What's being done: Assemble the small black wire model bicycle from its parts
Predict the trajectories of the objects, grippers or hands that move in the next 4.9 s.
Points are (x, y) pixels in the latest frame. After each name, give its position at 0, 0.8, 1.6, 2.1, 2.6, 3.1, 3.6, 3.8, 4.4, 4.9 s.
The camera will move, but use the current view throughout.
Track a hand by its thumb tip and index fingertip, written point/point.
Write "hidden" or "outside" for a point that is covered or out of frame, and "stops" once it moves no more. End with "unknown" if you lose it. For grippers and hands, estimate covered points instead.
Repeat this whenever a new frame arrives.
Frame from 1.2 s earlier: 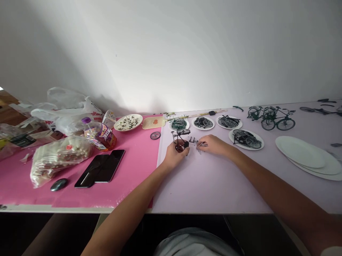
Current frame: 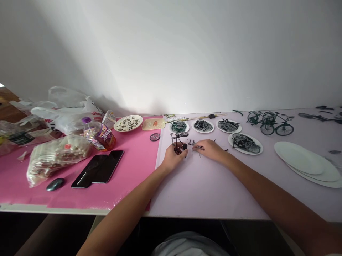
right hand: (195, 150)/(192, 150) (196, 151)/(192, 150) (196, 151)/(192, 149) (190, 148)/(189, 148) (189, 148)/(189, 148) stops

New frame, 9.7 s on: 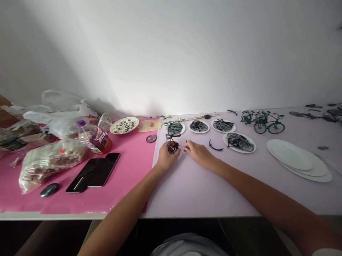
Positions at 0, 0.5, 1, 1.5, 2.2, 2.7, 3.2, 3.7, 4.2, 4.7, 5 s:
left hand: (180, 150)/(176, 145) (181, 152)/(178, 147) (182, 150)/(179, 146) (185, 153)/(182, 149) (185, 154)/(182, 149) (181, 151)/(178, 146) stops
right hand: (185, 150)/(184, 148) (185, 147)/(189, 151) (188, 143)/(187, 146) (184, 147)/(186, 147) (185, 146)/(186, 147) (186, 146)/(186, 148) (186, 146)/(186, 148) (186, 147)/(186, 148) (186, 149)/(186, 148) (186, 147)/(191, 151) (186, 149)/(188, 149)

